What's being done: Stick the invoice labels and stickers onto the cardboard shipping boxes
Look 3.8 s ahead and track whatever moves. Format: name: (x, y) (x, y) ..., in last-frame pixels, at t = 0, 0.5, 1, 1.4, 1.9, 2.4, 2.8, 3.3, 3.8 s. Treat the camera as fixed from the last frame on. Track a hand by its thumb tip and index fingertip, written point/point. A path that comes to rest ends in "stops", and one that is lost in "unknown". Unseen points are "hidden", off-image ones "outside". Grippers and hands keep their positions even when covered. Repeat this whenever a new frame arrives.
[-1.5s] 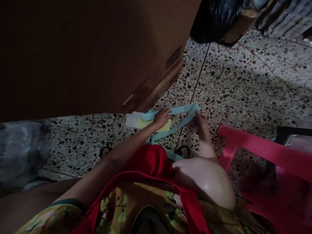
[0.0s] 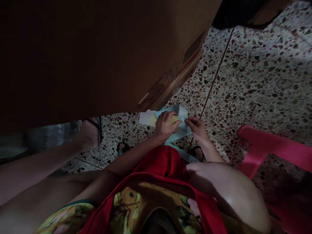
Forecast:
long light-blue label strip: (181, 127) (182, 129) (191, 121) (205, 107) stops
small white sticker: hidden (181, 124) (185, 121) (181, 115) (163, 108) (164, 103) (163, 105) hidden hidden
left hand: (181, 120)/(178, 115) (178, 121)/(180, 123) (182, 121)/(182, 117) (178, 114)/(177, 114) (161, 111)/(161, 111) (161, 106)/(161, 106) (160, 106)/(161, 106) (160, 107)/(160, 106) (157, 117)/(159, 111)
right hand: (184, 120)/(184, 120) (184, 126)/(179, 126) (192, 115)/(182, 118) (192, 110)/(183, 114) (173, 109)/(172, 101) (168, 112)/(165, 101) (167, 111)/(163, 101) (165, 111)/(160, 102) (163, 111)/(159, 102)

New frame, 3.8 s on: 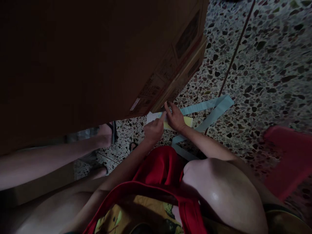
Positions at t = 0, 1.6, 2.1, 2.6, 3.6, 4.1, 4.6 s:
long light-blue label strip: (218, 104) (218, 104) (218, 104) (218, 104) (209, 112) (166, 109) hidden
yellow backing sheet with white labels: (168, 123) (168, 123) (168, 123) (168, 123) (141, 114) (118, 106) hidden
open cardboard shipping box with pink packages: (105, 65) outside outside outside stops
left hand: (160, 120)/(162, 113) (146, 75)/(156, 75) (124, 65)/(135, 59) (148, 96)/(149, 95) unknown

